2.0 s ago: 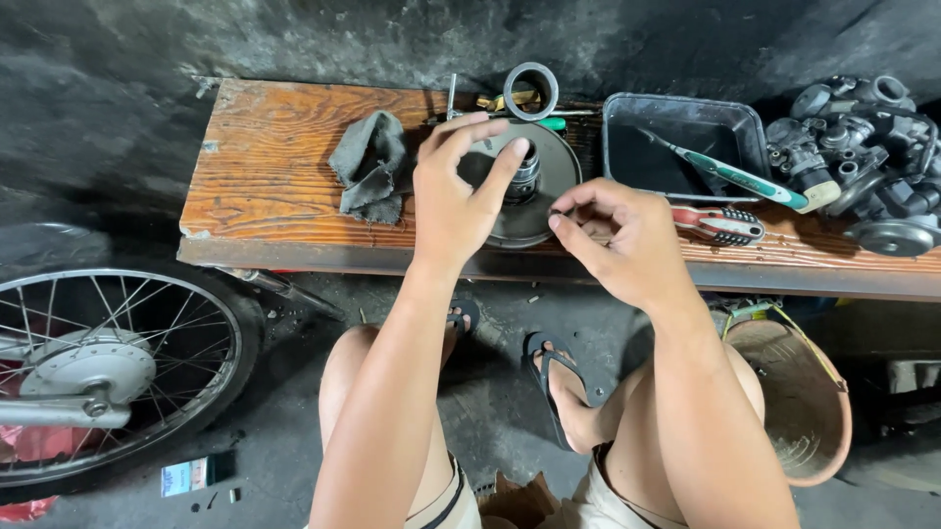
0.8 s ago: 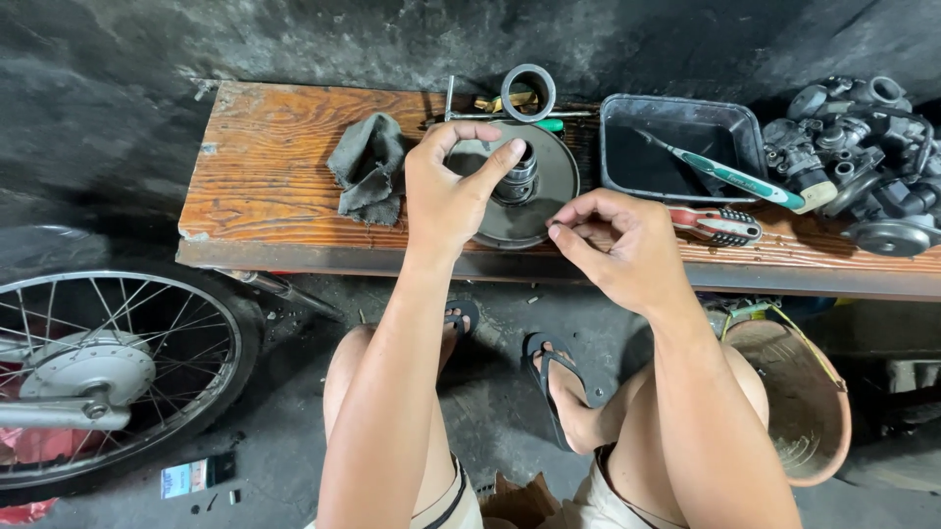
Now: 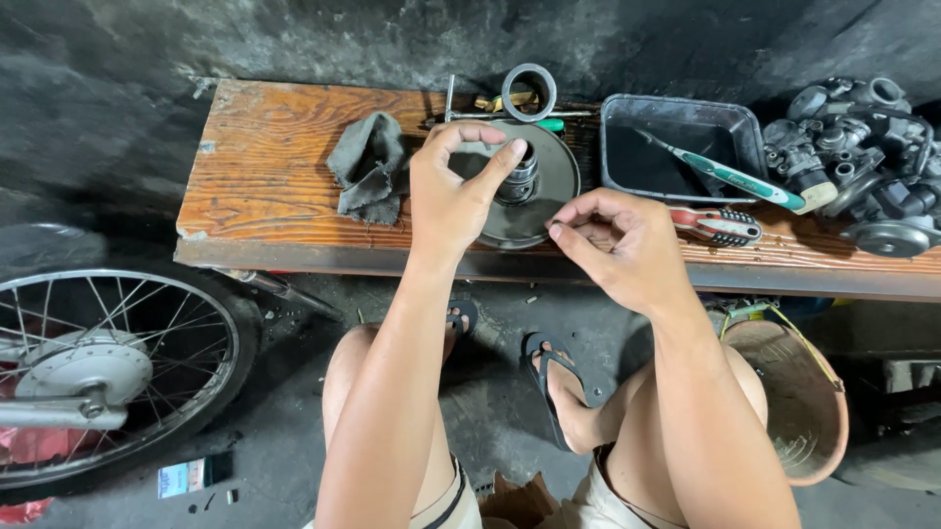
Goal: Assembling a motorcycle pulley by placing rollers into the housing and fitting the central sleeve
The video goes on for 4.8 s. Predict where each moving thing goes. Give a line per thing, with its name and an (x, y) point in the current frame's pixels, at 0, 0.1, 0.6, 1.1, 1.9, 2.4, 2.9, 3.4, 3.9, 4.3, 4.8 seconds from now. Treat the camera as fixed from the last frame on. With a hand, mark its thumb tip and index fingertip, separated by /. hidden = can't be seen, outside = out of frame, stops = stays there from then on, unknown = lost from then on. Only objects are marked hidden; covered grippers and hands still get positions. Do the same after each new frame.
small metal roller pin: (551, 225) (549, 226) (523, 199) (515, 193) stops
left hand: (523, 148)/(501, 141) (525, 147)/(503, 142) (503, 185)/(498, 184) (505, 209)/(509, 198) (511, 210)/(512, 194) (504, 202)/(501, 198) (507, 200)/(510, 195) stops
right hand: (556, 233)/(560, 223) (556, 234)/(559, 224) (528, 211)/(532, 199) (522, 197)/(528, 195) stops

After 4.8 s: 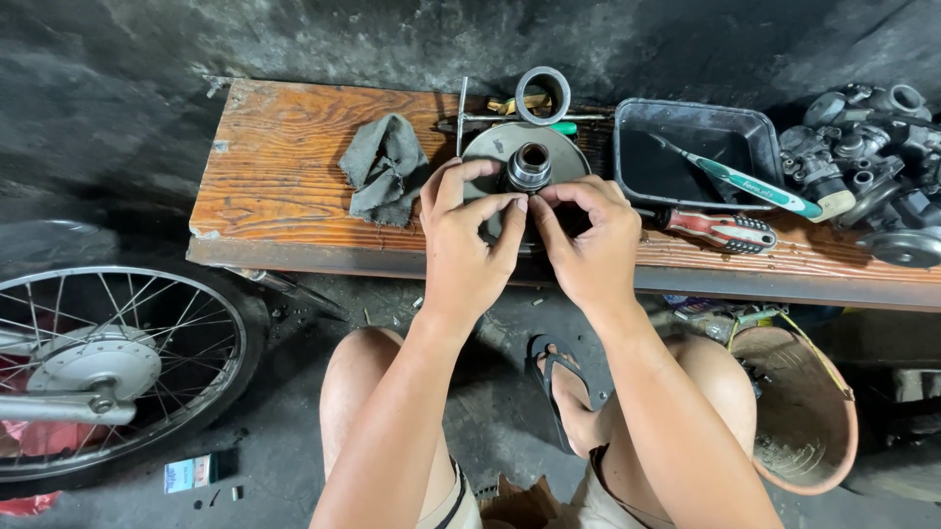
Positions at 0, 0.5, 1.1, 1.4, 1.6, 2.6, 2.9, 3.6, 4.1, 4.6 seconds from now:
small metal roller pin: hidden hidden hidden hidden hidden hidden hidden hidden (579, 208) (549, 203)
left hand: (523, 202)/(528, 197) (519, 194)/(511, 170) (498, 200)/(519, 139) (508, 202)/(525, 136) (537, 185)/(528, 137) (547, 185)/(549, 124) (556, 191)/(526, 152) (547, 171)/(549, 128) (553, 190)/(553, 149) (549, 212)/(545, 199)
right hand: (534, 197)/(536, 199) (531, 195)/(541, 199) (559, 195)/(563, 187) (587, 191)/(571, 185) (583, 189)/(573, 184) (617, 199)/(612, 187) (651, 224)/(639, 220) (639, 248)/(626, 241) (593, 214)/(587, 208) (566, 201)/(546, 202)

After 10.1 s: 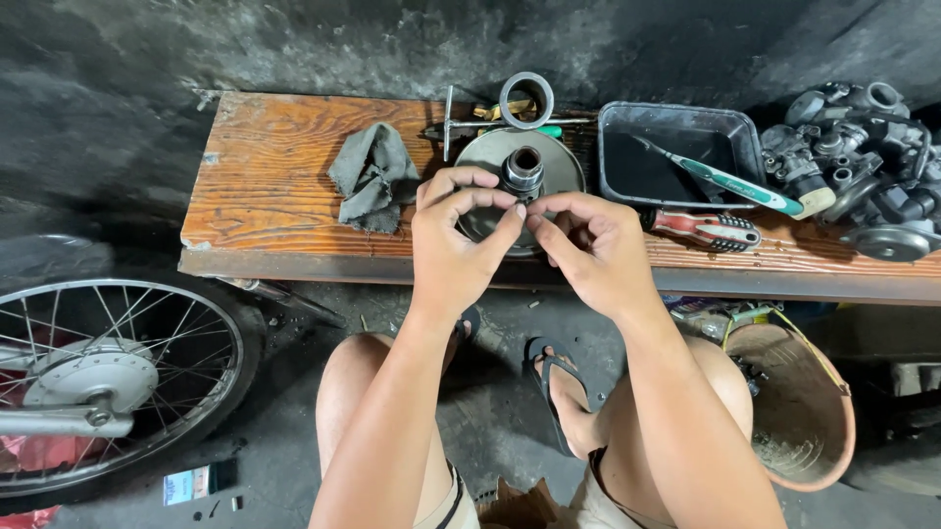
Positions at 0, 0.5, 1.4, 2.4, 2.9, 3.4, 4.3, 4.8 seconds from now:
gray cloth rag: (372, 176) (372, 176) (372, 176) (375, 165) (425, 185) (429, 198) stops
small metal roller pin: (525, 206) (530, 212) (537, 225) (485, 203) (470, 192) stops
left hand: (521, 212)/(514, 206) (529, 218)/(523, 210) (538, 234)/(538, 216) (418, 212)/(400, 190) (466, 205)/(458, 190) (452, 192)/(452, 196) (466, 189)/(462, 177) (457, 183)/(456, 165)
right hand: (532, 219)/(527, 214) (547, 212)/(542, 221) (550, 224)/(539, 224) (495, 208)/(487, 197) (474, 198)/(478, 185) stops

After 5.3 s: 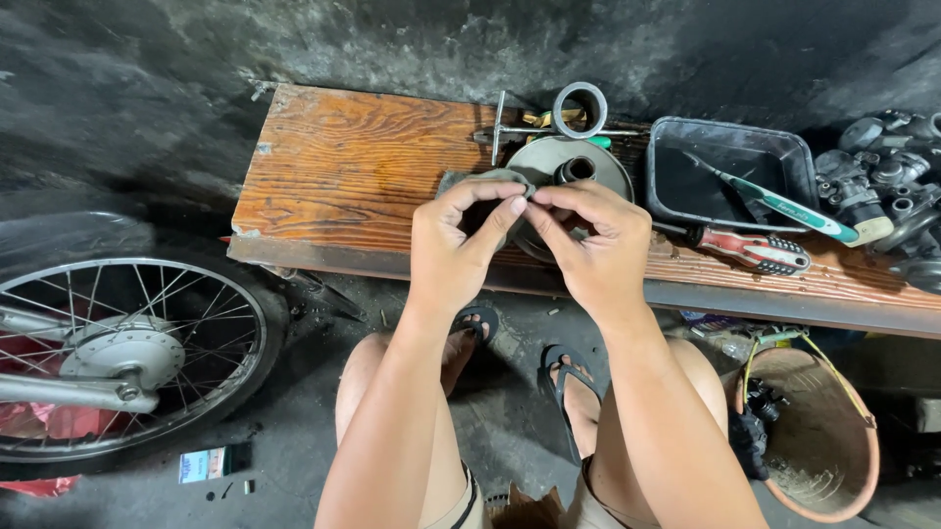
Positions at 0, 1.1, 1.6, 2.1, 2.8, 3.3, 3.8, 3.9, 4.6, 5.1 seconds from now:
gray cloth rag: (485, 195) (478, 154) (462, 146) (469, 164) stops
small metal roller pin: (529, 197) (584, 209) (567, 231) (573, 220) (571, 216) (574, 217) (571, 212) stops
left hand: (522, 202)/(521, 192) (500, 150)/(500, 143) (531, 147)/(534, 139) (463, 172)/(456, 150) (567, 218)/(568, 214) (568, 219)/(569, 214) (565, 216)/(561, 214) stops
right hand: (525, 201)/(534, 198) (586, 211)/(597, 208) (573, 235)/(576, 229) (578, 224)/(579, 222) (578, 223)/(579, 218) (582, 222)/(581, 221) (578, 229)/(572, 220) stops

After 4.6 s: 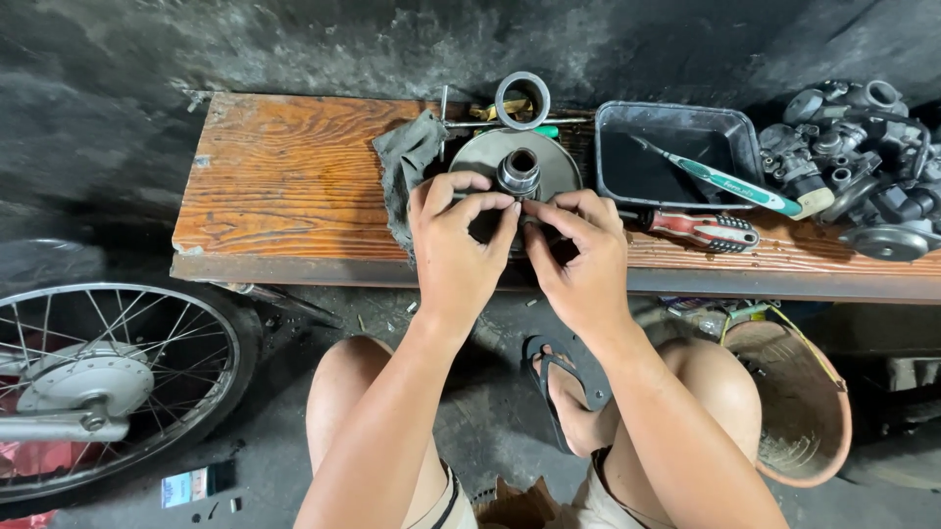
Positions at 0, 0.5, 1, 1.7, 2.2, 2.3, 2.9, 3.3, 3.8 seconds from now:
gray cloth rag: (404, 166) (404, 166) (404, 166) (404, 166) (404, 166) (404, 166) (404, 166) (404, 166) (419, 143)
left hand: (515, 203)/(514, 205) (515, 204)/(511, 206) (515, 204)/(494, 170) (518, 204)/(508, 149) (516, 207)/(517, 139) (516, 208)/(517, 142) (540, 214)/(514, 136) (541, 215)/(506, 141) (443, 148)/(429, 119)
right hand: (530, 227)/(523, 208) (528, 227)/(523, 206) (527, 227)/(524, 207) (524, 228)/(528, 205) (528, 225)/(533, 203) (534, 223)/(534, 204) (548, 215)/(541, 202) (555, 211)/(543, 203) (530, 104)/(559, 78)

